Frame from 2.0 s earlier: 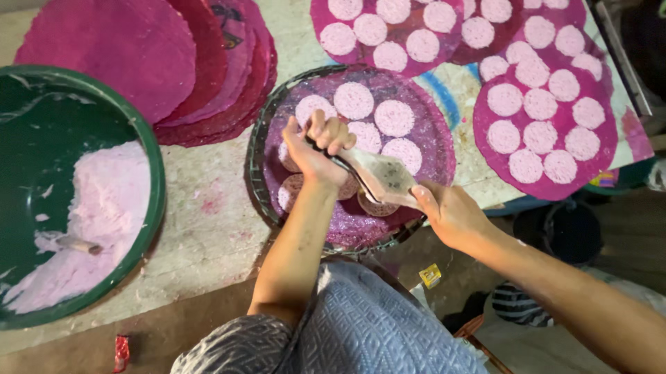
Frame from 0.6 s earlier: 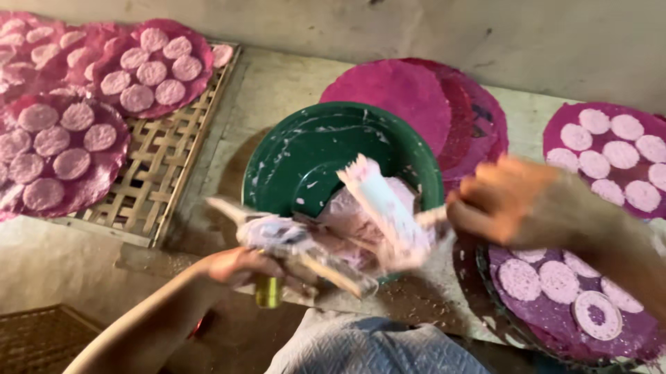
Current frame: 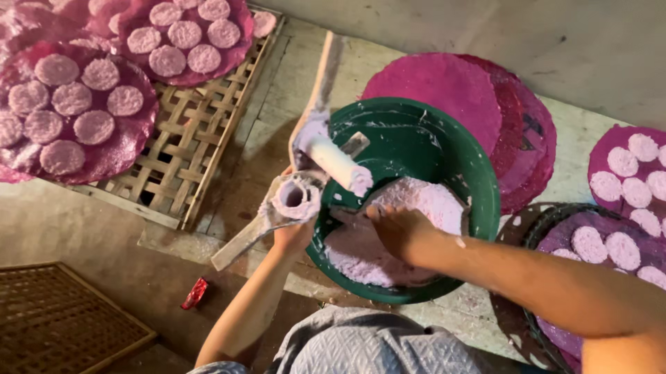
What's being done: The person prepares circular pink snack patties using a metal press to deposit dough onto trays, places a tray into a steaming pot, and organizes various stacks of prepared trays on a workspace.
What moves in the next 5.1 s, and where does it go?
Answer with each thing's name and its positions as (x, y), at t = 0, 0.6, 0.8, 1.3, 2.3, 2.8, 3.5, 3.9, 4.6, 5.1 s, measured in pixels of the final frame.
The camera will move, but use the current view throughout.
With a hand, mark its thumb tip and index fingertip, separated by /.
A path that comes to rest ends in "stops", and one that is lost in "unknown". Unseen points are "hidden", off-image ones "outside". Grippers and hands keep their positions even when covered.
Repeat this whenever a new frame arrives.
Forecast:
metal dough press: (304, 177) (304, 179) (305, 177) (308, 178) (381, 197) (374, 173) (361, 164) (365, 214) (355, 193) (342, 142)
long-handled spoon: (352, 216) (379, 238) (389, 247) (375, 205) (412, 205) (408, 188) (407, 206) (377, 230) (386, 215) (372, 208)
left hand: (317, 195)/(300, 170) (322, 189)/(306, 165) (322, 192)/(306, 165) (327, 191)/(310, 165) (378, 221)/(387, 171) (384, 190)/(364, 148) (364, 178)/(350, 123) (377, 234)/(383, 193) (360, 206)/(356, 173) (341, 164)/(332, 123)
right hand: (386, 233)/(378, 214) (394, 230)/(373, 226) (384, 269)/(375, 252) (399, 214)/(385, 205) (448, 227)/(438, 211) (447, 234)/(439, 209) (447, 237)/(439, 227) (416, 247)/(403, 228) (436, 244)/(428, 226) (401, 245)/(404, 247)

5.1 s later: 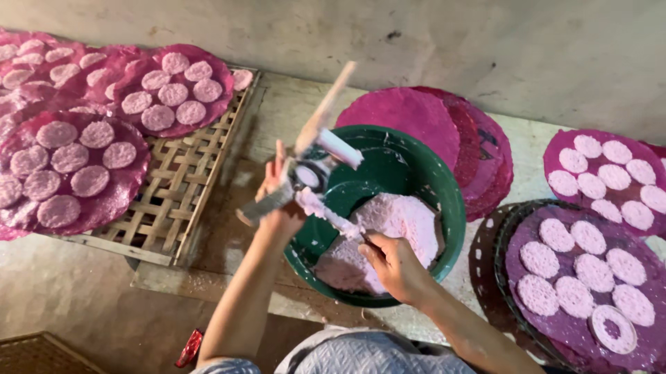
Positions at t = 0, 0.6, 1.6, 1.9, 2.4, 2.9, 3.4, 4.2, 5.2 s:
metal dough press: (307, 166) (588, 301) outside outside outside outside (505, 164) (529, 199) hidden
long-handled spoon: (341, 224) (377, 269) (377, 269) (377, 269) (377, 269) (377, 269) (377, 269) hidden hidden
left hand: (308, 186)/(296, 151) (487, 321)/(496, 301) outside outside (663, 261)/outside outside (461, 321)/(462, 305) (566, 317)/(578, 315) outside
right hand: (365, 250)/(370, 253) outside/(610, 222) outside outside outside outside (492, 193)/(508, 189) outside outside

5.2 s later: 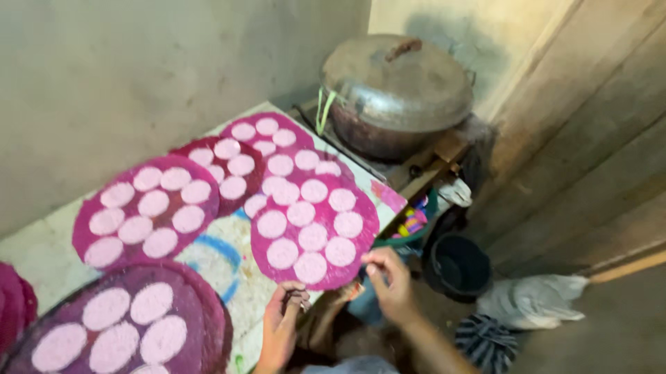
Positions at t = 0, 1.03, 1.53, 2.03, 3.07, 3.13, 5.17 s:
large metal pot lid: (398, 81) (400, 61) (445, 54) (482, 48) (497, 35) (497, 35) hidden
black steamer basket with green strings: hidden hidden (433, 98) (433, 98) (433, 98) (433, 98) (192, 345)
pink mesh sheet with patties: hidden hidden (453, 29) (453, 29) (453, 29) (453, 29) outside
left hand: (299, 295)/(304, 288) (326, 243)/(319, 237) (327, 234)/(320, 224) (349, 231)/(343, 221) (339, 136)/(350, 131) (327, 128)/(344, 121) unknown
right hand: (368, 266)/(365, 259) outside unknown

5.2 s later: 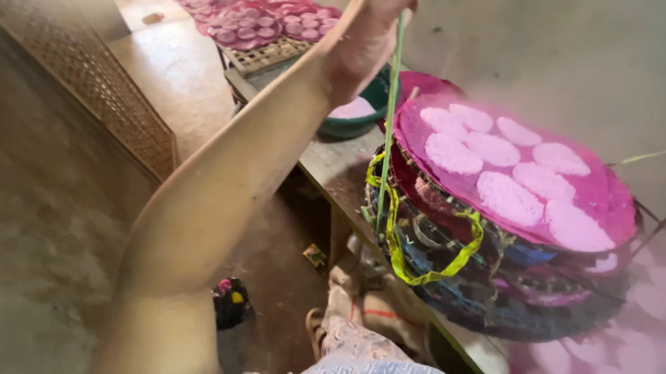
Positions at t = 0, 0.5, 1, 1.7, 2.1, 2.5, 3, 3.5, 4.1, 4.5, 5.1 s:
green basin of pink dough: (354, 106) (354, 106) (354, 106) (354, 106) (354, 106) (354, 106) (325, 70) (355, 111) (349, 104) stops
black steamer basket with green strings: (499, 280) (390, 156) (245, 86) (258, 105) (250, 124) stops
pink mesh sheet with patties: (510, 171) (374, 43) outside (264, 31) (273, 51) (273, 51) (273, 51) (273, 51) (273, 51) (273, 51) (289, 57)
blue plastic cap: (531, 255) (375, 104) (210, 12) (225, 36) hidden hidden hidden hidden hidden hidden hidden
left hand: (413, 24)/(412, 29) outside outside outside (223, 24)/(233, 30) (226, 92)/(237, 103) (302, 111)/(307, 110) (313, 123)/(322, 116) (223, 46)/(229, 53) (222, 17)/(229, 20) (261, 20)/(263, 21)

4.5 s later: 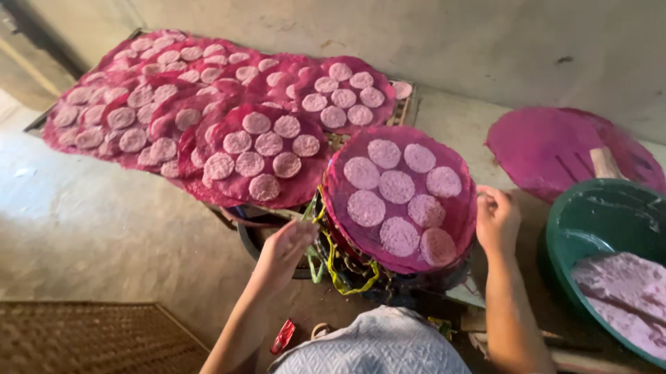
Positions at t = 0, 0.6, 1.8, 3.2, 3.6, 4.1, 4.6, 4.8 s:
pink mesh sheet with patties: (400, 197) (401, 196) (401, 232) (423, 133) (355, 98) stops
pink mesh sheet with patties: hidden hidden hidden (243, 77) (243, 77) (243, 77) (307, 140) (304, 109)
left hand: (311, 236)/(316, 227) (332, 169)/(328, 163) (354, 159)/(355, 151) (337, 36)/(336, 36) (252, 39)/(257, 38) (328, 166)/(332, 159) (339, 162)/(335, 157) (332, 122)/(331, 123)
right hand: (483, 197)/(481, 189) (468, 185)/(476, 181) (555, 240)/(590, 242) (499, 67)/(499, 69) (431, 107)/(437, 84) (482, 234)/(489, 232) (479, 203)/(483, 202) (482, 156)/(486, 156)

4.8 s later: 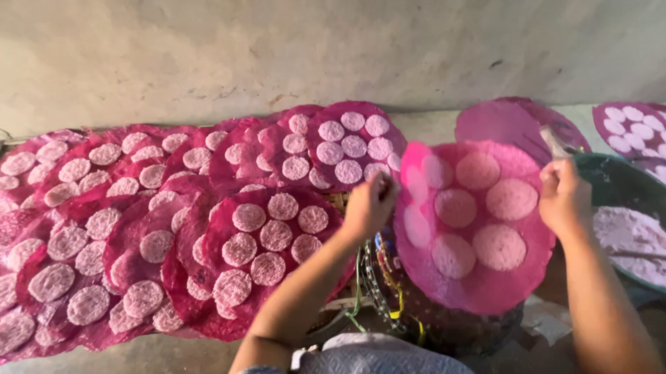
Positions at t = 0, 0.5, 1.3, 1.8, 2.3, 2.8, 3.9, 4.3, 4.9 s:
pink mesh sheet with patties: (473, 223) (330, 123) (302, 147) stops
round woven rack with yellow loop: hidden (408, 239) (435, 252) (469, 201) (575, 182) stops
blue plastic cap: hidden hidden (378, 233) (378, 233) (378, 233) (380, 237) (467, 308) (541, 277) hidden
left hand: (396, 186)/(391, 186) (231, 84)/(234, 91) (367, 250)/(365, 231) (370, 212)/(368, 188) (345, 279)/(338, 263) (310, 271)/(303, 256) (297, 245)/(301, 232) (351, 234)/(354, 219) (383, 213)/(381, 204)
right hand: (544, 173)/(548, 172) (406, 94)/(413, 79) (512, 228)/(512, 227) (588, 202)/(582, 199) (617, 215)/(634, 225) (387, 251)/(389, 218) (458, 315)/(478, 288) (520, 264)/(557, 269) (511, 256)/(518, 255)

